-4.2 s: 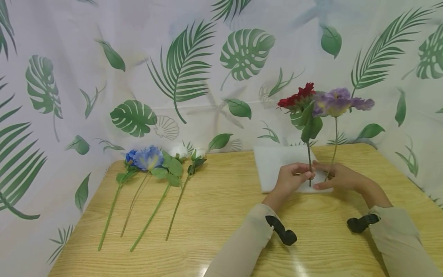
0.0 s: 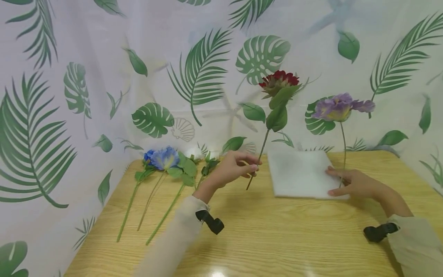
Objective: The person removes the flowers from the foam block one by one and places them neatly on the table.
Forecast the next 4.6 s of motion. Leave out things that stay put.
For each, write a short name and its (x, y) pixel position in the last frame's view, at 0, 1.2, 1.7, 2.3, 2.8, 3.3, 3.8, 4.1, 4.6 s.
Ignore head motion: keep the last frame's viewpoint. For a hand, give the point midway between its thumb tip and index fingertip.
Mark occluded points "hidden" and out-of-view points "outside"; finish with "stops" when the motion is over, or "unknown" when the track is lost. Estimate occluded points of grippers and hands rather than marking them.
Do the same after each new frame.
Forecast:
red artificial flower with green leaves: (274, 119) (230, 160) (226, 168) (224, 170) stops
left hand: (263, 163) (222, 193) (219, 196) (222, 196) stops

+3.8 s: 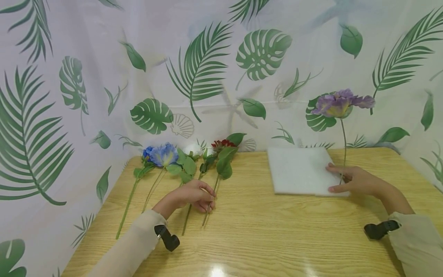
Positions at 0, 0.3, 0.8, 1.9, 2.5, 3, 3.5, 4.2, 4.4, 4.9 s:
left hand: (223, 193) (222, 193) (222, 194) (217, 198) (217, 196) (219, 183) (247, 165) (316, 154) (329, 154) (342, 158)

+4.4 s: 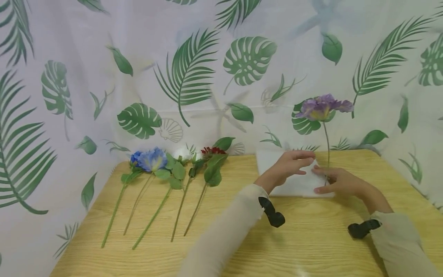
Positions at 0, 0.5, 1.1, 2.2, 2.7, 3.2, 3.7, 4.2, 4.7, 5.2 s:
purple artificial flower: (323, 121) (323, 121) (335, 123) (322, 122) (308, 114) (298, 110) (285, 110) (269, 117) (259, 125) (254, 132)
left hand: (314, 156) (326, 159) (330, 164) (329, 162) (319, 155) (307, 151) (285, 155) (267, 161) (257, 166) (252, 171)

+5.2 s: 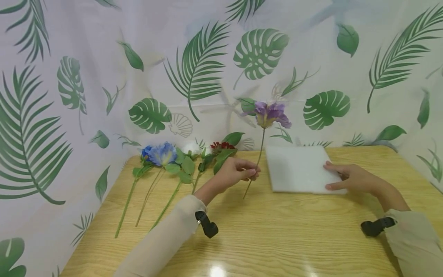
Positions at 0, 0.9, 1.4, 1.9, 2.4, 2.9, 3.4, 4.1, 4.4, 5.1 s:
purple artificial flower: (264, 128) (263, 135) (258, 138) (258, 145) (255, 145) (248, 151) (245, 157) (245, 161) (245, 164) (246, 165)
left hand: (262, 167) (256, 171) (257, 173) (255, 176) (254, 177) (252, 178) (247, 183) (244, 187) stops

